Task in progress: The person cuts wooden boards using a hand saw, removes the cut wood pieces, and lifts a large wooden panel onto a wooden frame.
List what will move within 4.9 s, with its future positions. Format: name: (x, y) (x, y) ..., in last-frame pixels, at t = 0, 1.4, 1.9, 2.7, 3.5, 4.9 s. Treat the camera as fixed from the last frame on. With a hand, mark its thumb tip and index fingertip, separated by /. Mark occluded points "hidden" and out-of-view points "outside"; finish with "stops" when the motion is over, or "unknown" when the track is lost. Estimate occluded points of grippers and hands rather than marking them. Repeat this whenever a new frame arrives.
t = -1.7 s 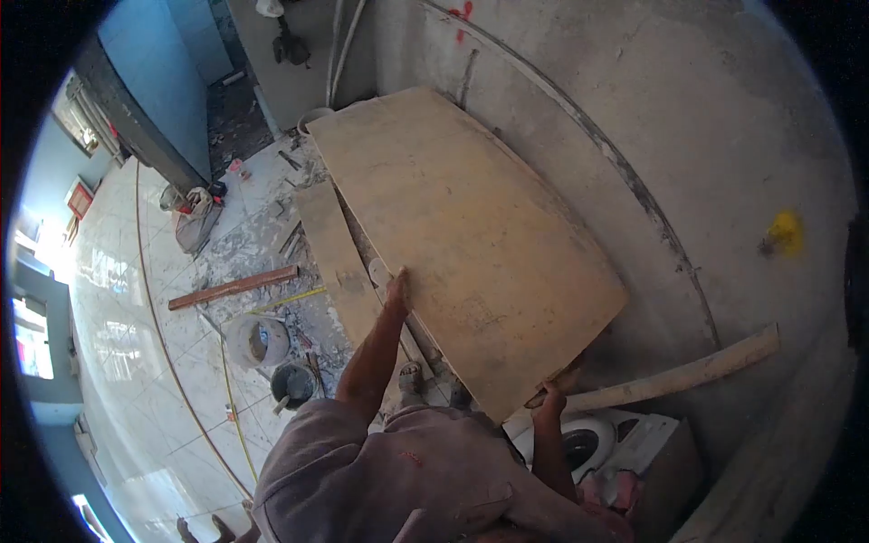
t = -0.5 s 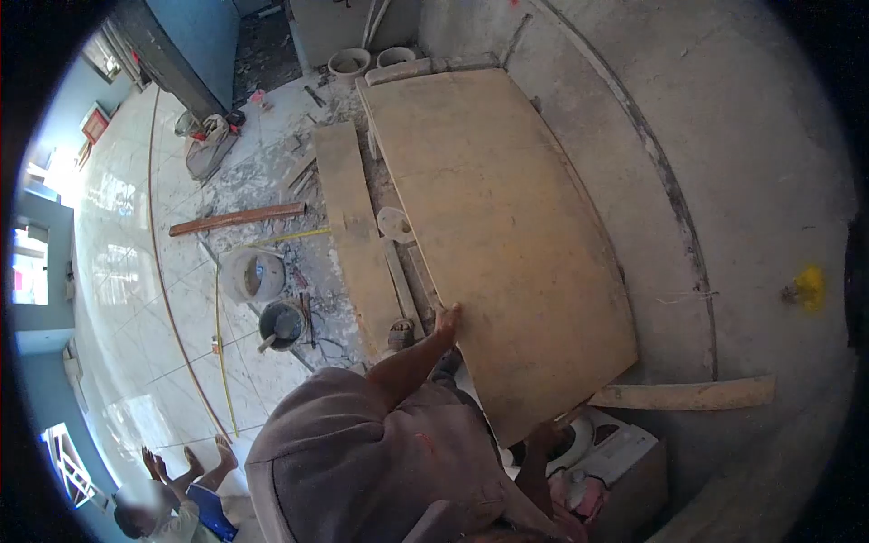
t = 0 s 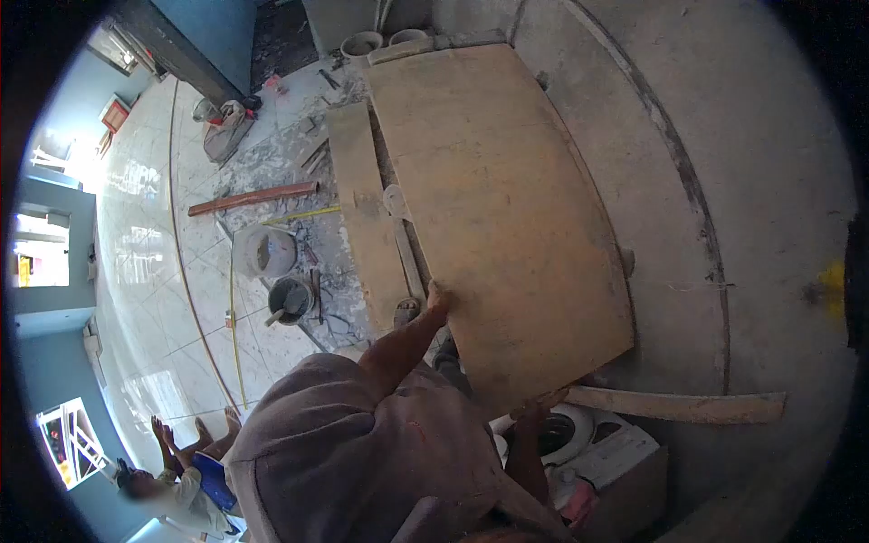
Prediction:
hand saw with wooden handle: (549, 400) (543, 355) (528, 339) (521, 330) (520, 338) (528, 335)
left hand: (446, 283)/(441, 279) (448, 288)/(445, 287) (358, 282)/(356, 278) (345, 284)/(349, 280) (386, 299)/(386, 294) (405, 271)/(411, 264)
right hand: (524, 402)/(541, 396) (515, 400)/(531, 396) (509, 382)/(516, 376) (494, 363)/(510, 362) (496, 373)/(512, 367) (499, 374)/(505, 372)

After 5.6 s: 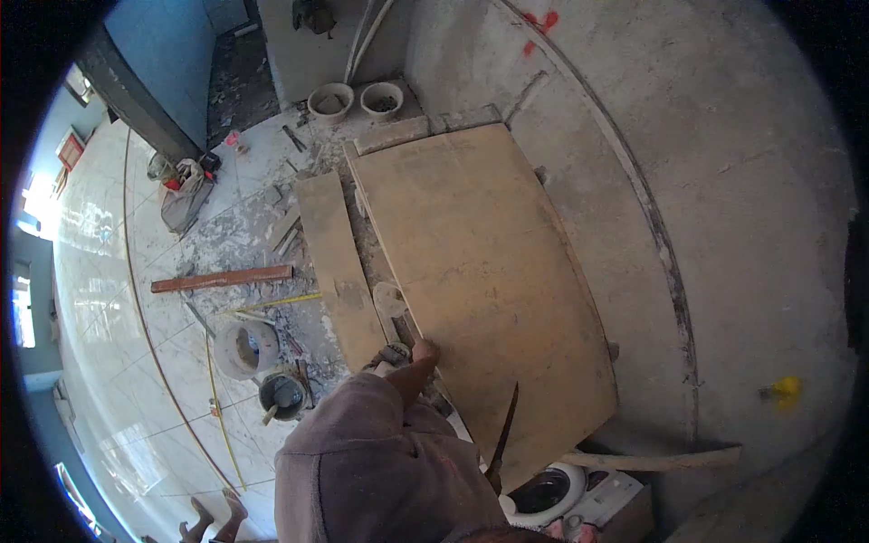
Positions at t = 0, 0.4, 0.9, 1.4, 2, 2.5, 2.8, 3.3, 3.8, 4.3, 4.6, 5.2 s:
large plywood panel: (486, 285) (484, 280) (498, 307) (498, 307) (498, 307) (498, 307) (498, 307) (498, 307) (478, 296) (465, 303) (474, 309) (495, 345)
hand saw with wooden handle: (502, 441) (514, 442) (502, 455) (490, 452) (454, 464) (394, 505) (408, 502) (459, 472) (466, 450) (444, 460) (443, 462) (454, 513)
left hand: (433, 341)/(428, 339) (432, 334)/(428, 333) (425, 343)/(423, 344) (393, 347)/(399, 340) (430, 395)/(446, 386) (391, 364)/(391, 360) (385, 310)/(384, 311) (391, 250)/(387, 250) (386, 249)/(378, 245) (371, 259)/(371, 258) (368, 257)/(367, 257) (465, 303)/(463, 292)
right hand: (503, 463)/(508, 461) (492, 462)/(498, 463) (466, 473)/(476, 476) (474, 473)/(463, 468) (423, 483)/(421, 479) (380, 504)/(378, 500) (405, 496)/(404, 494) (453, 460)/(456, 464) (484, 453)/(485, 454) (464, 459)/(466, 461) (455, 460)/(461, 462) (447, 497)/(444, 504)

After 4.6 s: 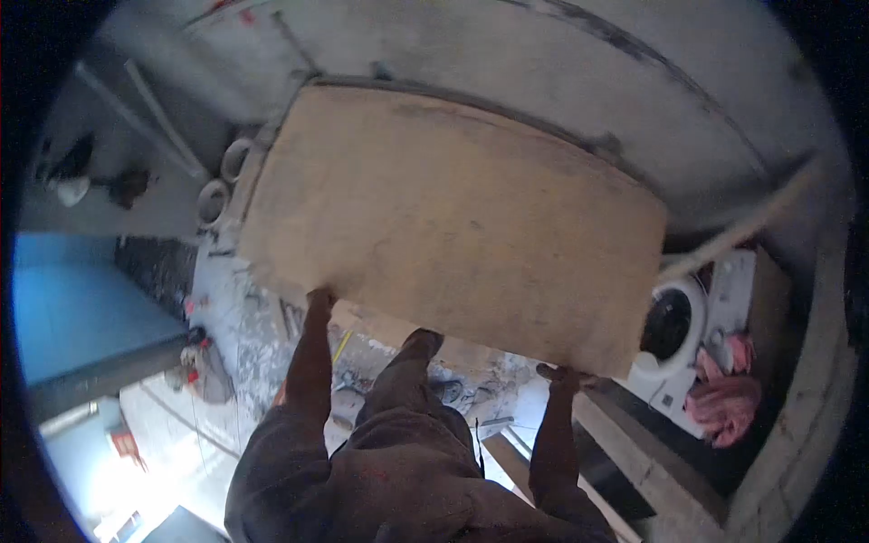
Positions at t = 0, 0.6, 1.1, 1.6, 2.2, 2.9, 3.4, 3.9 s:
large plywood panel: (455, 224) (500, 237) stops
hand saw with wooden handle: (557, 373) (594, 422) (604, 290) (603, 217) (602, 210) (603, 196) (602, 212) (600, 201)
left hand: (326, 282)/(326, 282) (417, 239)/(408, 231) (586, 156)/(580, 142) (593, 157)/(588, 148) (593, 158)/(583, 150) (591, 157)/(585, 152) (584, 157)/(579, 148) (588, 160)/(585, 145)
right hand: (565, 363)/(573, 359) (575, 413)/(579, 420) (594, 342)/(592, 335) (601, 254)/(603, 250) (598, 245)/(606, 237) (602, 229)/(604, 222) (599, 241)/(606, 232) (596, 232)/(602, 224)

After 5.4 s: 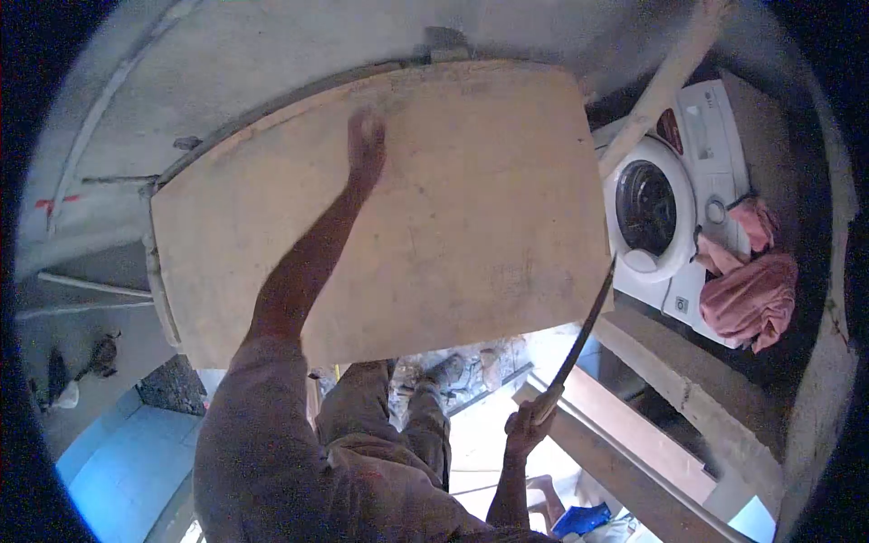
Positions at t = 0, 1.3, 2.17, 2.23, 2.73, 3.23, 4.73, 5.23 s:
large plywood panel: (387, 214) (321, 231) (296, 235) (295, 236) (330, 220) (553, 361) stops
hand saw with wooden handle: (573, 353) (534, 299) (533, 276) (525, 279) (516, 264) (496, 366) (503, 410) (497, 420)
left hand: (379, 123)/(365, 110) (270, 342)/(278, 333) (266, 335)/(272, 320) (269, 333)/(275, 318) (264, 325)/(274, 330) (350, 337)/(344, 327) (466, 319)/(469, 292) (476, 340)/(492, 327)
right hand: (537, 406)/(537, 387) (479, 322)/(497, 308) (482, 315)/(513, 297) (481, 316)/(508, 297) (491, 310)/(507, 292) (491, 420)/(505, 402) (507, 441)/(508, 425) (494, 451)/(502, 430)

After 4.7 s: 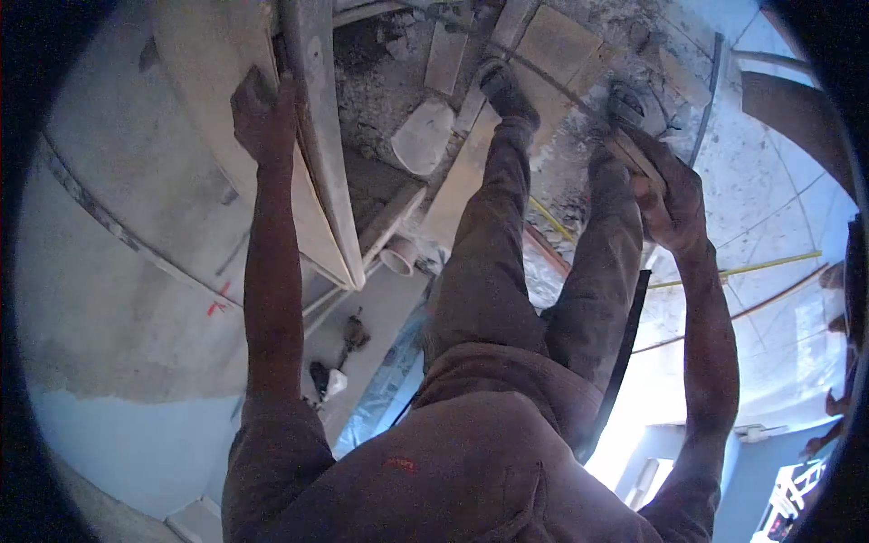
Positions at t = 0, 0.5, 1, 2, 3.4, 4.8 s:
hand saw with wooden handle: (563, 95) (441, 133) (370, 73) (424, 17) outside (344, 5)
left hand: (294, 73)/(253, 69) (267, 92)/(223, 86) (225, 71)/(205, 71) (284, 19)/(255, 24) (305, 15)/(275, 25) (319, 26)/(298, 31)
right hand: (638, 174)/(636, 127) (554, 217)/(554, 144) (470, 151)/(464, 59) (550, 80)/(546, 22) (484, 53)/(491, 15) (406, 31)/outside

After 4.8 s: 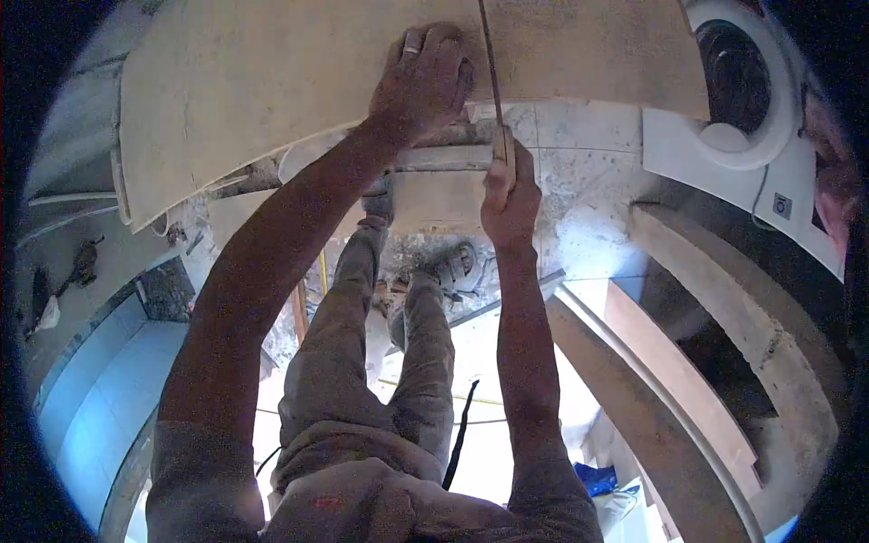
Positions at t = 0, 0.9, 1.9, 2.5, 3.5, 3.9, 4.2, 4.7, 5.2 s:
large plywood panel: (346, 48) (346, 48) (346, 48) (346, 48) (230, 22) (194, 26) (151, 24) (104, 152) (189, 176)
hand saw with wooden handle: (496, 95) (501, 108) (494, 85) (585, 291) (581, 372) (638, 378) (720, 334) (655, 348) (624, 329)
left hand: (463, 68)/(456, 47) (472, 70)/(464, 46) (459, 59)/(454, 37) (460, 64)/(452, 31) (213, 145)/(227, 138) (169, 163)/(183, 151) (120, 166)/(129, 152) (100, 317)/(103, 297) (153, 318)/(159, 297)
right hand: (491, 173)/(511, 149) (495, 180)/(514, 159) (497, 165)/(508, 147) (524, 396)/(544, 370) (546, 392)/(543, 387) (617, 360)/(600, 352) (701, 327)/(695, 314) (640, 359)/(633, 341) (645, 310)/(647, 294)

